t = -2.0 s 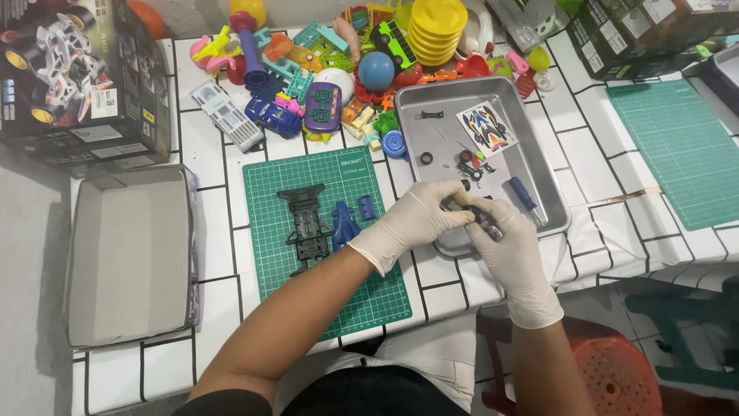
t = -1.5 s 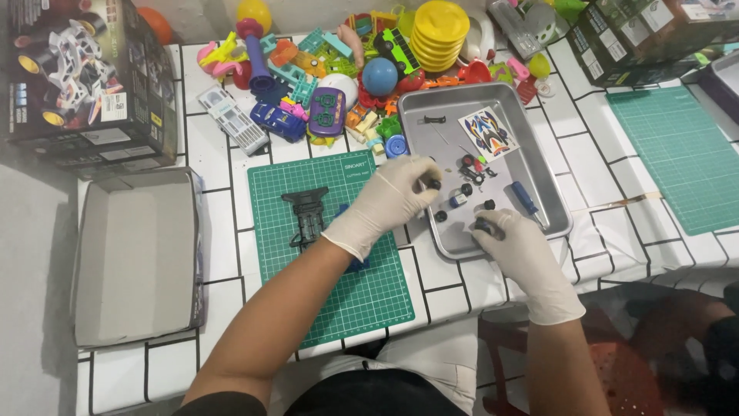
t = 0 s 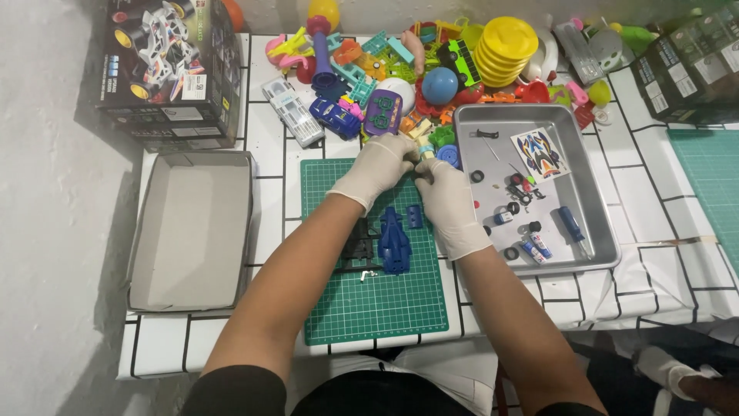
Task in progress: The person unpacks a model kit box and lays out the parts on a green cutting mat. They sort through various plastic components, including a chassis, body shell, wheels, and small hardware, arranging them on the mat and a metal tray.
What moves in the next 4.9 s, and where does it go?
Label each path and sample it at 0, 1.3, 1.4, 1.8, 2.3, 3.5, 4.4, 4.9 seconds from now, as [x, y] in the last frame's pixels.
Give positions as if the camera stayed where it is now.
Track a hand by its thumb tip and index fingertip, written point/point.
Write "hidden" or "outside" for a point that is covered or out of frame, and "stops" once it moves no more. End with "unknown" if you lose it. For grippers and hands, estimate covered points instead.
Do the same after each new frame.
black wheel: [486, 231] [486, 231] [486, 231] [486, 231] hidden hidden [400, 165] [401, 166]
black wheel: [535, 226] [534, 226] [535, 227] [538, 224] [539, 225] [418, 182] [415, 175] [412, 175]
left hand: [410, 167]/[416, 158] [479, 177]/[482, 175] [479, 176]/[481, 174] [485, 185]/[488, 183] [486, 223]/[485, 221] [400, 159]/[403, 156] [398, 176]/[404, 162] [397, 175]/[407, 163]
right hand: [420, 183]/[417, 171] [545, 228]/[548, 223] [541, 231]/[542, 226] [541, 232]/[544, 222] [537, 240]/[543, 219] [418, 190]/[416, 174] [417, 181]/[414, 176] [420, 179]/[414, 170]

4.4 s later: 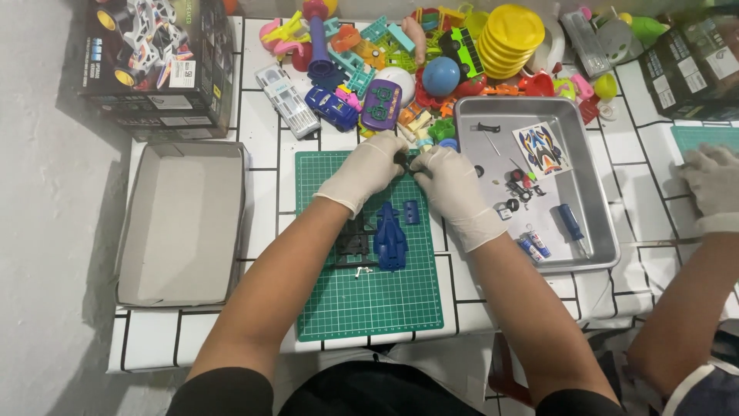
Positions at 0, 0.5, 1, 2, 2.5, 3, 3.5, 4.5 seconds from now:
black rubber tire: [478, 171] [478, 171] [478, 171] [478, 171] [446, 165] [415, 158] [384, 152] [390, 158]
black rubber tire: [513, 205] [513, 205] [513, 205] [513, 205] [509, 203] [471, 174] [394, 170] [393, 171]
left hand: [398, 169]/[404, 155] [398, 169]/[408, 156] [396, 166]/[406, 157] [469, 172]/[471, 157] [478, 170]/[479, 165] [420, 150]/[419, 136] [381, 161]/[384, 154] [391, 167]/[391, 149]
right hand: [417, 175]/[414, 169] [421, 173]/[415, 164] [418, 173]/[412, 162] [527, 190]/[531, 190] [516, 208]/[513, 207] [470, 184]/[475, 171] [395, 177]/[391, 164] [517, 244]/[516, 239]

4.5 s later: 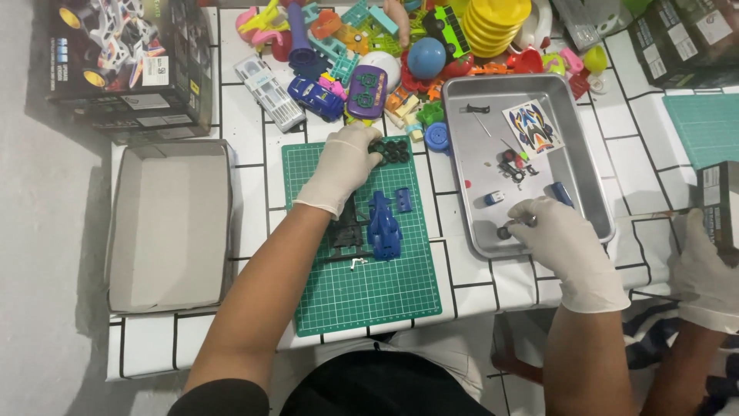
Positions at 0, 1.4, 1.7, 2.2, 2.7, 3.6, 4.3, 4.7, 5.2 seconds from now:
black rubber tire: [509, 156] hidden [427, 124] [364, 144] [356, 142] hidden [370, 151] stops
black rubber tire: [503, 232] [508, 232] [484, 196] [381, 159] [367, 162] stops
left hand: [380, 156]/[379, 137] [515, 153]/[511, 148] [440, 132]/[443, 119] [365, 153]/[369, 139] [355, 148]/[364, 136] [365, 145]/[368, 130] [313, 189]/[310, 180] [304, 186]/[305, 180] [302, 185]/[306, 183]
right hand: [511, 227]/[510, 221] [507, 237]/[508, 227] [483, 207]/[483, 187] [386, 167]/[376, 150] [368, 169]/[361, 157] [437, 164]/[431, 149] [531, 170]/[519, 155] [526, 168]/[517, 160] [532, 174]/[523, 166]

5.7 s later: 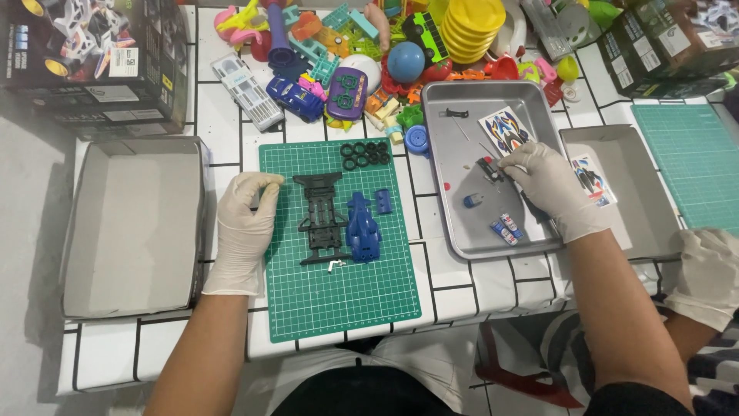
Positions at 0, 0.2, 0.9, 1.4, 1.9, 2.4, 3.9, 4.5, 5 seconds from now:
small red plastic rollers: [499, 165] [495, 161] [486, 157] [486, 157] [487, 157] [489, 159] [449, 184] [341, 162] [278, 203]
left hand: [275, 183]/[279, 181] [276, 182]/[280, 182] [275, 182]/[280, 184] [275, 182]/[280, 183] [274, 182]/[279, 184] [274, 182]/[280, 184] [276, 181]/[281, 183] [270, 180]/[274, 176] [237, 177]/[251, 165]
right hand: [507, 172]/[502, 167] [502, 161]/[498, 155] [493, 159]/[483, 148] [493, 162]/[483, 148] [495, 164]/[485, 152] [493, 164]/[486, 156] [445, 193]/[441, 183] [344, 167]/[338, 158] [284, 205]/[282, 205]

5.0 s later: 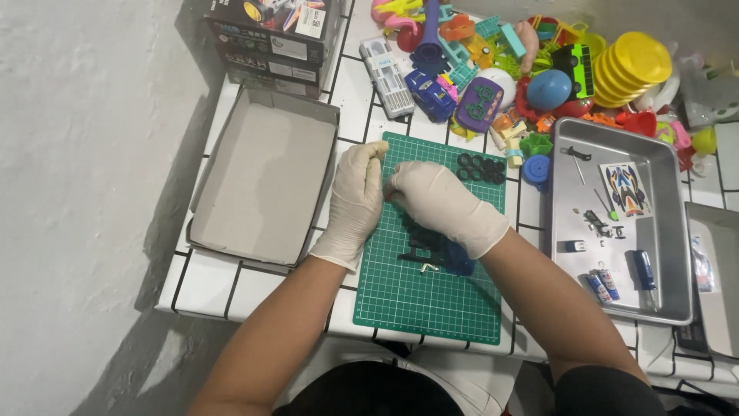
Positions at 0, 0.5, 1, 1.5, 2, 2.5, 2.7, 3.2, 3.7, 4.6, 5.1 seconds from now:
small white gear: hidden hidden hidden hidden hidden hidden hidden hidden [612, 233] [440, 274] [440, 275]
left hand: [372, 157]/[386, 149] [377, 158]/[388, 150] [378, 158]/[388, 150] [377, 158]/[387, 149] [380, 163]/[387, 152] [384, 165]/[391, 154] [391, 165]/[397, 160] [393, 163]/[397, 163] stops
right hand: [394, 195]/[391, 194] [399, 191]/[392, 190] [399, 183]/[389, 179] [392, 184]/[384, 183] [399, 185]/[389, 182] [454, 190]/[444, 171] [546, 202]/[543, 186] [608, 231]/[608, 223] [621, 233]/[621, 224] [453, 281]/[449, 277] [620, 226]/[614, 214]

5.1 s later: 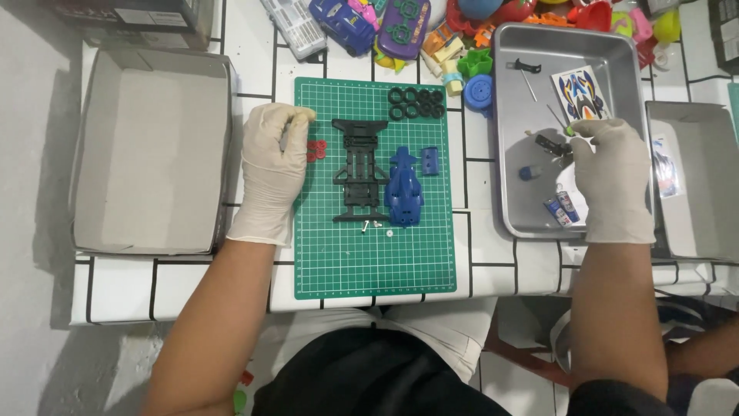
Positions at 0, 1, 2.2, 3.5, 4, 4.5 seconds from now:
small lime green gear: [569, 131] [417, 240] [391, 233] stops
small flat black plastic plate: [550, 144] [550, 144] [550, 144] [545, 127] [345, 108] [321, 102]
left hand: [300, 117]/[311, 118] [302, 119]/[312, 125] [302, 116]/[313, 120] [302, 114]/[310, 116] [287, 118]/[299, 100] [303, 122]/[306, 97]
right hand: [578, 143]/[571, 131] [425, 243]/[420, 233] [409, 250]/[398, 230] [558, 139]/[555, 126] [361, 108]/[355, 104] [340, 90]/[334, 76]

